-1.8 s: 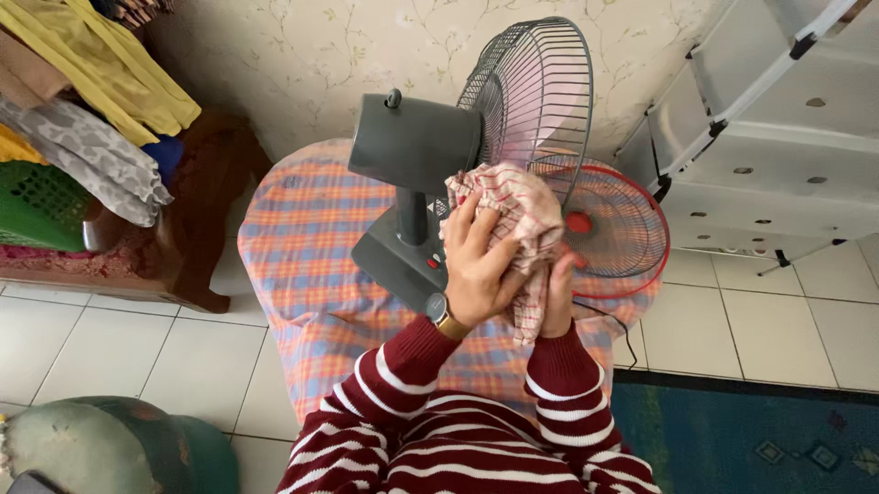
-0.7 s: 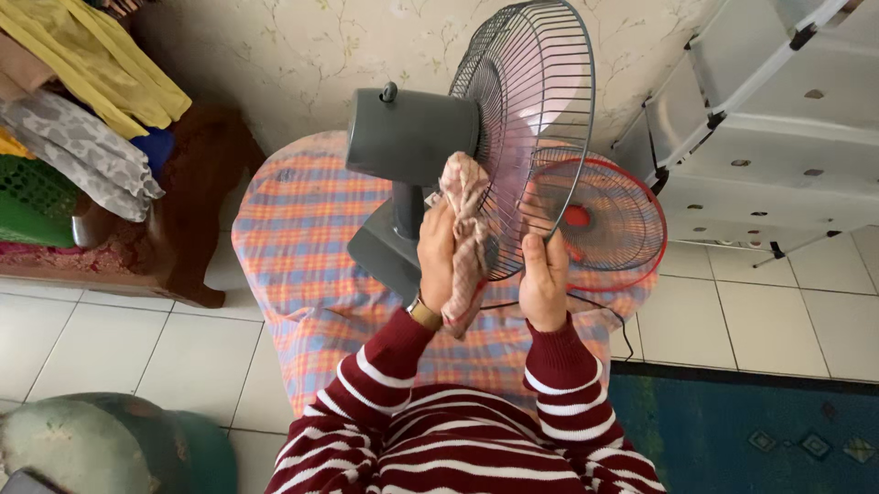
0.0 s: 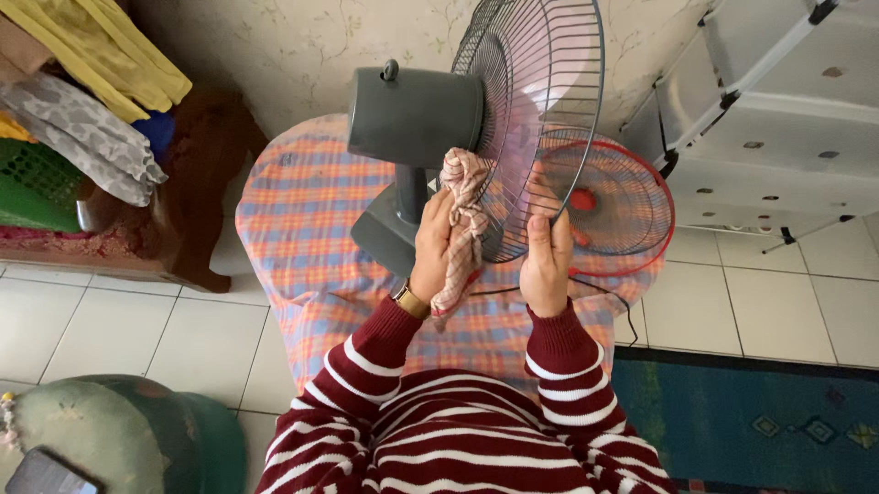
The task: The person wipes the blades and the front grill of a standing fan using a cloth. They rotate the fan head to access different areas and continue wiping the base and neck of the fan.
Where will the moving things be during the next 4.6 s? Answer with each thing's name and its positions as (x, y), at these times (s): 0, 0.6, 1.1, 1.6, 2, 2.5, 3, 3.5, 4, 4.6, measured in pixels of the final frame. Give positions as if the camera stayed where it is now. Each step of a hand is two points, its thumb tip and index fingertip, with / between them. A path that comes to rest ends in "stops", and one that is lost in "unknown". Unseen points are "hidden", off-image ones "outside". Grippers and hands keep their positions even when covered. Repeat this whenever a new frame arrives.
pink checked cloth: (464, 224) (452, 227) (453, 251) (451, 268) (442, 232) (461, 264) (454, 231) (447, 236) (448, 235) (458, 219)
left hand: (469, 226)/(458, 189) (460, 210)/(461, 174) (458, 261)/(453, 222) (457, 269)/(449, 231) (446, 214)/(449, 185) (463, 261)/(449, 227) (446, 201)/(440, 176) (442, 209)/(442, 186) (449, 203)/(452, 190) (488, 157)/(478, 167)
right hand: (540, 216)/(529, 188) (537, 217)/(537, 178) (510, 236)/(512, 221) (516, 241)/(518, 216) (516, 240)/(515, 215) (520, 239)/(533, 204) (531, 238)/(532, 212) (530, 238)/(526, 214) (521, 242)/(516, 222) (514, 240)/(516, 214)

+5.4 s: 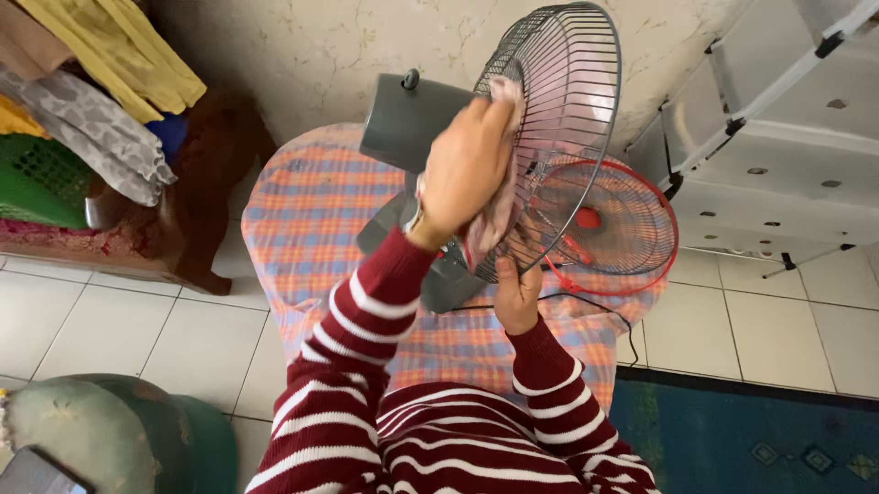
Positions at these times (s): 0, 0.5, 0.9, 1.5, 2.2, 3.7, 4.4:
pink checked cloth: (492, 178) (463, 219) (475, 212) (450, 254) (455, 251) (462, 246) (525, 132)
left hand: (504, 133)/(504, 110) (457, 231)/(462, 209) (460, 232)/(472, 207) (441, 259)/(442, 240) (444, 214)/(440, 197) (466, 262)/(468, 238) (608, 125)/(622, 95)
right hand: (504, 258)/(504, 236) (509, 257)/(507, 233) (513, 261)/(508, 232) (517, 257)/(514, 241) (529, 261)/(520, 248) (522, 255)/(516, 231) (523, 252)/(526, 226)

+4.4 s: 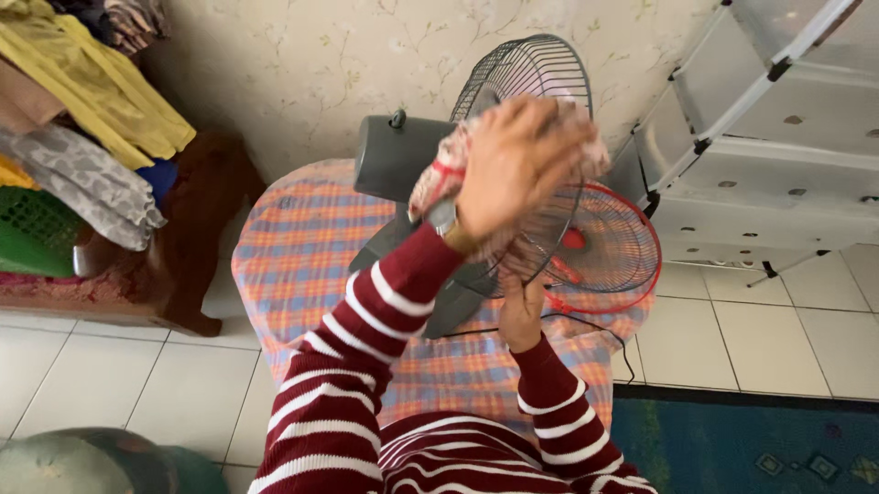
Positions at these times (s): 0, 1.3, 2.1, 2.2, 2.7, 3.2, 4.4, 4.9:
pink checked cloth: (501, 165) (422, 248) (406, 259) (406, 262) (389, 266) (389, 279) (410, 305) (443, 317)
gray fan with pink blades: (470, 167) (463, 176) (470, 193) (470, 194) (477, 196) (485, 195) (451, 175) (458, 153)
left hand: (577, 155)/(588, 128) (410, 247)/(409, 228) (388, 239)/(383, 223) (389, 238)/(381, 223) (393, 224)/(389, 213) (416, 241)/(410, 215) (421, 271)/(409, 251) (456, 273)/(420, 246)
right hand: (510, 275)/(512, 250) (511, 313)/(509, 264) (430, 265)/(445, 244) (424, 261)/(442, 241) (385, 225)/(406, 213) (403, 217)/(409, 215) (433, 261)/(437, 241) (441, 249)/(432, 231)

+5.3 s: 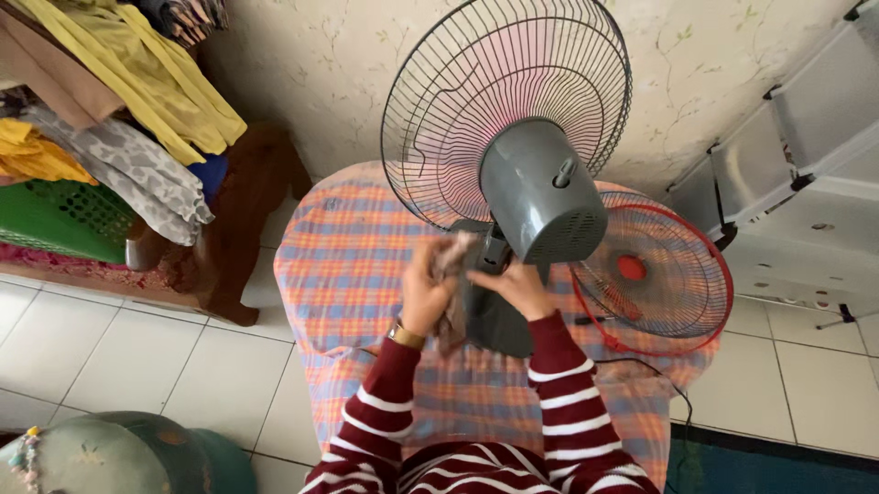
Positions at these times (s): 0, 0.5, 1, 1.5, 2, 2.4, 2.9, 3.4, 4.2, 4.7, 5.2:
pink checked cloth: (452, 288) (511, 148) (545, 183) (516, 213) (496, 205) (482, 204) (482, 199) (464, 209) (461, 163) (459, 169) (456, 216)
gray fan with pink blades: (525, 167) (527, 176) (553, 188) (552, 187) (554, 191) (553, 181) (550, 193) (549, 189) (549, 190) (548, 185) (556, 184)
left hand: (453, 275)/(448, 240) (543, 146)/(566, 106) (561, 205)/(562, 163) (523, 233)/(516, 198) (520, 221)/(524, 188) (514, 191)/(519, 163) (503, 205)/(510, 164) (482, 210)/(495, 172) (463, 151)/(475, 116) (446, 171)/(460, 120) (495, 218)/(499, 190)
right hand: (468, 277)/(479, 243) (471, 251)/(488, 224) (509, 291)/(505, 267) (570, 301)/(582, 294) (552, 180)/(576, 142) (541, 193)/(586, 145) (522, 247)/(577, 170) stops

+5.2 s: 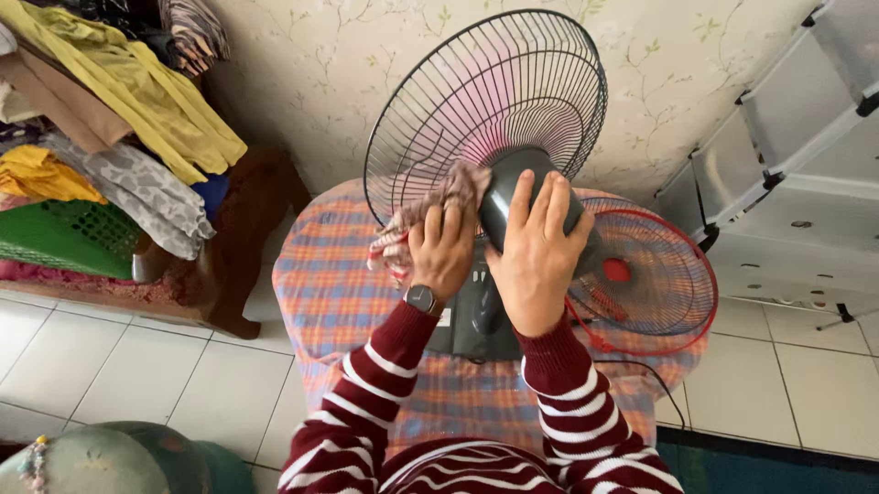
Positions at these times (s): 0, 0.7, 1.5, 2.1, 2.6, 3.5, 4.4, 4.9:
pink checked cloth: (429, 220) (421, 266) (444, 243) (461, 239) (465, 257) (460, 267) (465, 307) (472, 291)
left hand: (465, 221)/(466, 194) (461, 267)/(467, 241) (470, 261)/(467, 232) (471, 245)/(461, 209) (470, 262)/(461, 236) (468, 279)/(471, 258) (468, 276)/(463, 254) (465, 270)/(463, 247)
right hand: (493, 246)/(527, 176) (485, 270)/(527, 255) (487, 267)/(493, 256) (486, 265)/(488, 253) (497, 260)/(504, 245) (502, 259)/(504, 247) (508, 257)/(509, 251) (505, 261)/(513, 245)

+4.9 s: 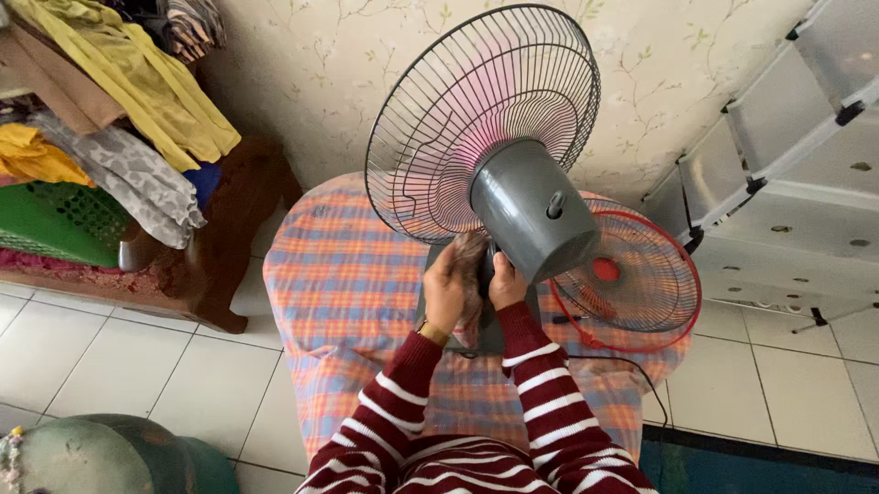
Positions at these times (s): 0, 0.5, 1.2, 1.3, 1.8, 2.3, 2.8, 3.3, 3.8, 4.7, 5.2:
pink checked cloth: (468, 281) (457, 264) (440, 246) (418, 255) (413, 244) (424, 235) (425, 259) (448, 270) (469, 268) (455, 304) (457, 293)
gray fan with pink blades: (512, 182) (509, 178) (509, 179) (510, 180) (515, 179) (514, 177) (507, 179) (510, 177) (513, 174) (514, 180) (512, 202)
left hand: (462, 260)/(460, 237) (437, 235)/(431, 215) (430, 230)/(423, 211) (391, 232)/(386, 223) (454, 220)/(461, 204) (468, 212)/(474, 195) (413, 239)/(396, 223) (428, 245)/(413, 234) (478, 260)/(469, 237) (452, 292)/(457, 284) (468, 253)/(472, 249)
right hand: (500, 254)/(508, 238) (499, 253)/(505, 245) (498, 253)/(505, 241) (498, 253)/(508, 241) (503, 253)/(514, 241) (496, 254)/(502, 246) (496, 254)/(502, 246) (499, 251)/(505, 242) (503, 247)/(502, 250) (503, 249)/(493, 244) (500, 267)/(493, 261)

